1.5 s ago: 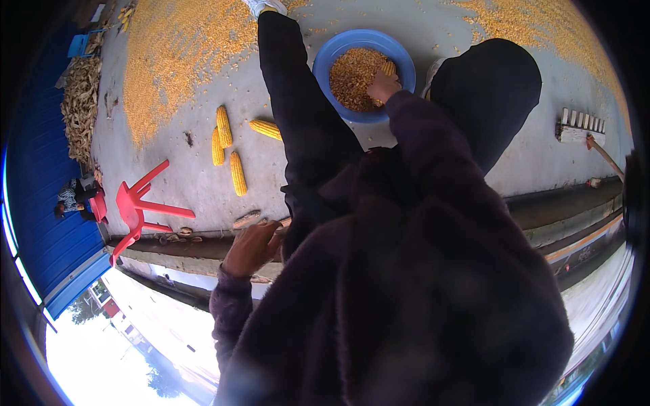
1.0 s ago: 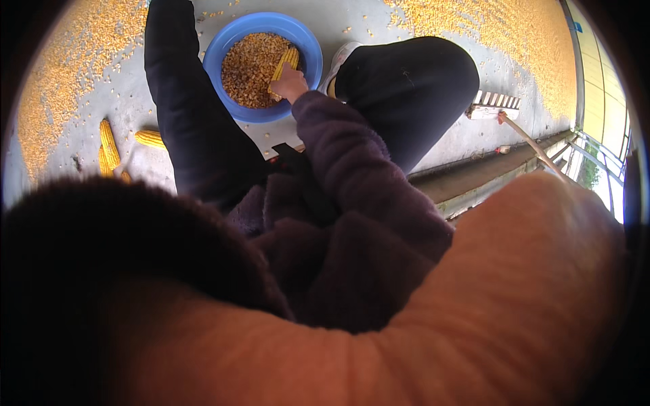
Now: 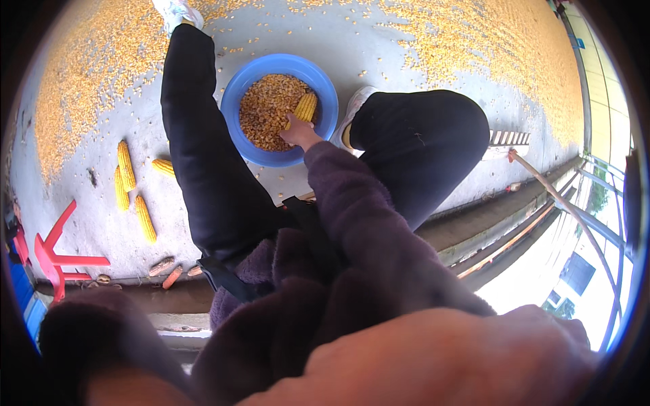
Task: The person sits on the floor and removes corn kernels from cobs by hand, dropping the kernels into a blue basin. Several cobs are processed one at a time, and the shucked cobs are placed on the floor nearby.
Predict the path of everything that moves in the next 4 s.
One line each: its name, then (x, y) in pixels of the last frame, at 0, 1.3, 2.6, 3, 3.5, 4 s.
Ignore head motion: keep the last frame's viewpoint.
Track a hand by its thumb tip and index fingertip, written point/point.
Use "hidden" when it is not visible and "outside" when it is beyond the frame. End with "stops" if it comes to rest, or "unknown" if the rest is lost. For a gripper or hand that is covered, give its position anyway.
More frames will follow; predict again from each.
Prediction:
yellow corn cob: (303, 111) (278, 93) (261, 119) (253, 150) (264, 149) (268, 160)
left hand: (369, 364)/(383, 348) outside (239, 85)/(254, 84) (204, 111)/(256, 115) (220, 98)/(276, 96) (235, 117)/(273, 116)
right hand: (280, 134)/(289, 113) (263, 100)/(267, 89) (261, 137)/(264, 86) (277, 169)/(278, 152) (275, 170)/(275, 160) (288, 69)/(271, 73)

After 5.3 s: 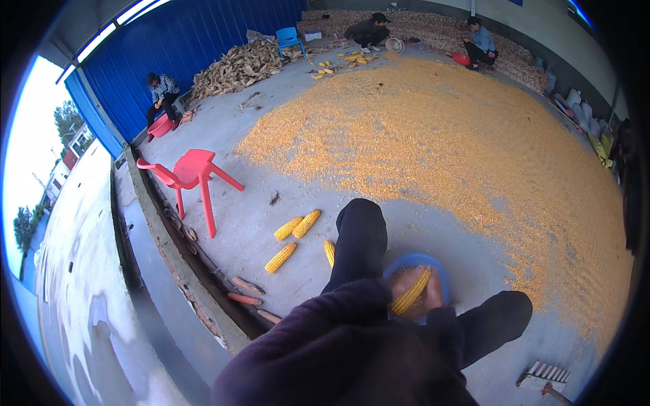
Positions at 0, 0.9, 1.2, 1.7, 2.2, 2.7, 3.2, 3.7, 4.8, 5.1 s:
yellow corn cob: (411, 292) (411, 304) (413, 301) (413, 305) (405, 300) (411, 298) (414, 294) stops
left hand: (423, 266)/(433, 277) (421, 273)/(426, 276) (422, 270)/(427, 275) (422, 275)/(428, 276) (414, 285)/(420, 281) (416, 275)/(424, 281) (416, 277)/(425, 284) (413, 279)/(422, 283) (411, 275)/(420, 279) (416, 286)/(424, 281)
right hand: (435, 264)/(421, 270) (425, 269)/(418, 275) (428, 269)/(419, 276) (424, 269)/(426, 274) (419, 268)/(424, 274) (430, 269)/(430, 273) stops

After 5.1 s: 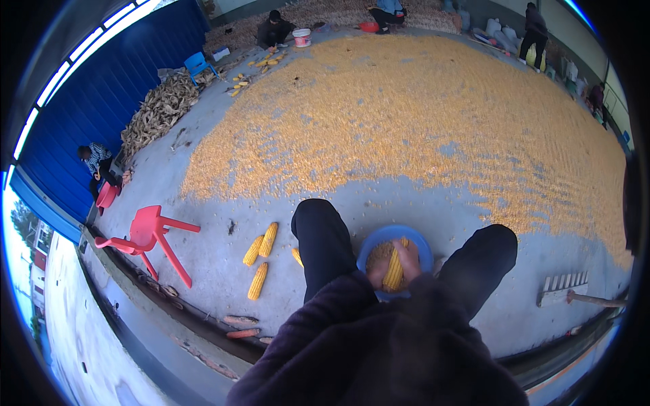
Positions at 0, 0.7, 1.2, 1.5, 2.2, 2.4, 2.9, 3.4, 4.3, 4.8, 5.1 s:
left hand: (393, 260)/(399, 252) (395, 256)/(407, 257) (392, 260)/(402, 259) (396, 255)/(407, 258) (395, 269)/(399, 261) (394, 254)/(403, 257) (393, 259)/(400, 260) (391, 251)/(401, 252) (390, 234)/(406, 241) (400, 239)/(410, 250) (400, 238)/(404, 256)
right hand: (395, 241)/(396, 241) (405, 236)/(404, 237) (402, 235)/(401, 237) (412, 234)/(409, 236) (407, 235)/(408, 239) (416, 236)/(412, 239) (413, 234)/(409, 237) (401, 234)/(399, 239) (399, 231)/(395, 236) (410, 232)/(403, 240) (409, 233)/(402, 241)

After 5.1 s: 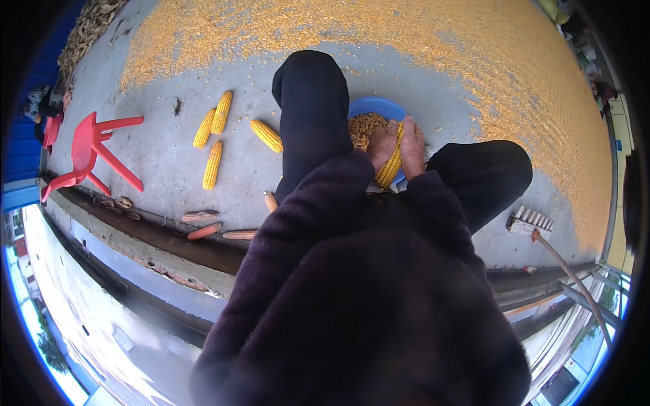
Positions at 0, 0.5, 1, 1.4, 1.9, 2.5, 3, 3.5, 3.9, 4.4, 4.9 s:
yellow corn cob: (392, 158) (391, 158) (370, 156) (377, 152) (377, 148) (378, 147) (382, 147) (386, 149) (388, 149) (389, 143) (391, 144)
left hand: (395, 120)/(396, 141) (395, 119)/(401, 135) (381, 119)/(396, 131) (389, 123)/(402, 134) (382, 124)/(391, 133) (381, 126)/(390, 134) (378, 130)/(389, 137) (388, 136)/(395, 135) (389, 142)/(393, 136) (390, 136)/(401, 144) (388, 135)/(399, 143)
right hand: (409, 117)/(397, 124) (410, 117)/(397, 127) (390, 115)/(381, 120) (400, 116)/(387, 124) (406, 113)/(392, 121) (405, 112)/(393, 120) (403, 114)/(400, 122) (402, 118)/(398, 120) (400, 116)/(397, 119) (405, 115)/(405, 115) (407, 115)/(407, 116)

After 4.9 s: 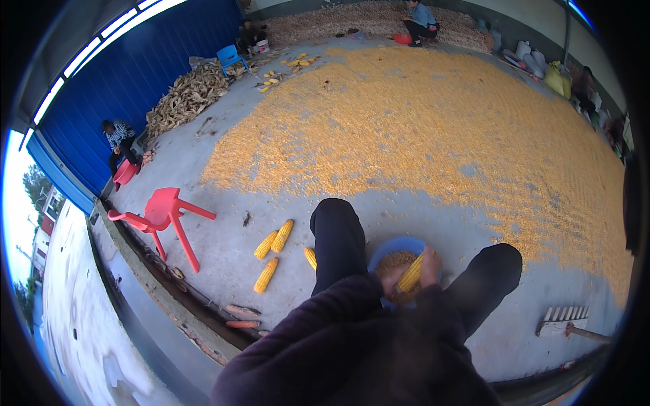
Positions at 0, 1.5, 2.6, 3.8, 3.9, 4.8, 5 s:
yellow corn cob: (412, 272) (414, 269) (412, 265) (395, 278) (395, 278) stops
left hand: (409, 265)/(419, 271) (405, 272)/(412, 274) (398, 256)/(408, 264) (400, 246)/(412, 253) stops
right hand: (425, 246)/(427, 248) (427, 245)/(431, 246) (434, 245)/(425, 253) (408, 241)/(401, 250) (410, 242)/(402, 250) stops

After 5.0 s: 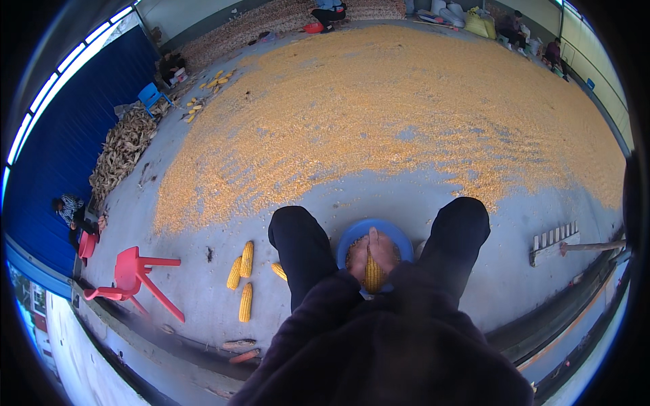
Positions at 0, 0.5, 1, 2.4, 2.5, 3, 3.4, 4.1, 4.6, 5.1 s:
yellow corn cob: (373, 268) (377, 266) (378, 266) (380, 264) (382, 263) (386, 259) (383, 262) (385, 256) stops
left hand: (364, 237)/(373, 238) (369, 239)/(375, 239) (374, 242)/(379, 244) (373, 247)/(381, 243) (374, 247)/(380, 241) (376, 244)/(386, 244) (378, 248)/(387, 246) (378, 248)/(392, 250) (380, 253)/(383, 257) (380, 255)/(388, 256)
right hand: (373, 229)/(370, 236) (377, 228)/(374, 236) (376, 230)/(374, 241) (376, 235)/(383, 236) (375, 235)/(382, 234) (381, 231)/(386, 230) (381, 232)/(386, 233) (387, 228)/(391, 228) stops

